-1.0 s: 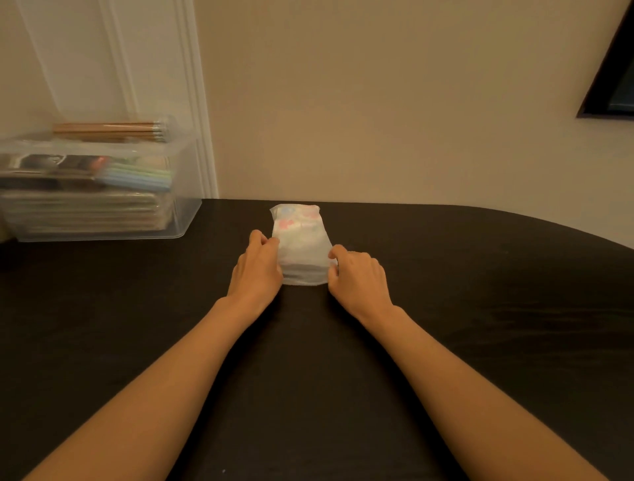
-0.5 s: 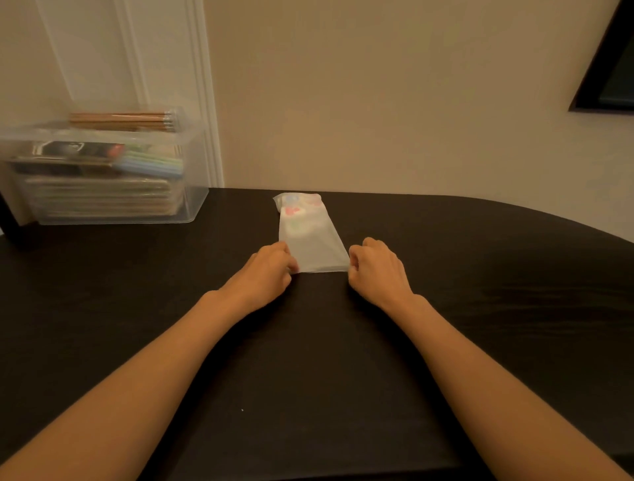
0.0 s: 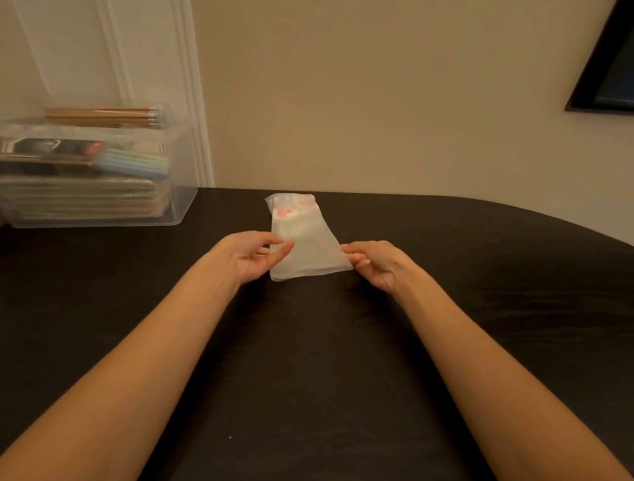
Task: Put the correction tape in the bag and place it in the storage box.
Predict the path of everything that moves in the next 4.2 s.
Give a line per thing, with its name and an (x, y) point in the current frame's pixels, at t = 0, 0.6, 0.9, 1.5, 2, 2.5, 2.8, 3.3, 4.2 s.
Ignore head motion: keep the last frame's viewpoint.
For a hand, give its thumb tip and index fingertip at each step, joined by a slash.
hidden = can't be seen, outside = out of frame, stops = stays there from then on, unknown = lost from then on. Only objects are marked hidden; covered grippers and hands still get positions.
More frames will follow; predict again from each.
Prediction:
translucent bag of correction tapes: (305, 237) (298, 227) (296, 223) (294, 217) (295, 218) (295, 218) (296, 212) (296, 215) (269, 149)
left hand: (285, 241)/(273, 238) (287, 238)/(281, 241) (279, 247)/(275, 238) (271, 232)/(273, 225) (273, 231)/(273, 233) (284, 243)/(282, 225) (286, 230)/(286, 227) (323, 239)/(324, 240) (234, 129)/(231, 148)
right hand: (341, 251)/(339, 251) (332, 228)/(330, 241) (320, 245)/(328, 231) (323, 231)/(318, 229) (318, 234)/(318, 232) (323, 226)/(321, 223) (326, 218)/(330, 223) (327, 227)/(329, 230) (300, 137)/(293, 133)

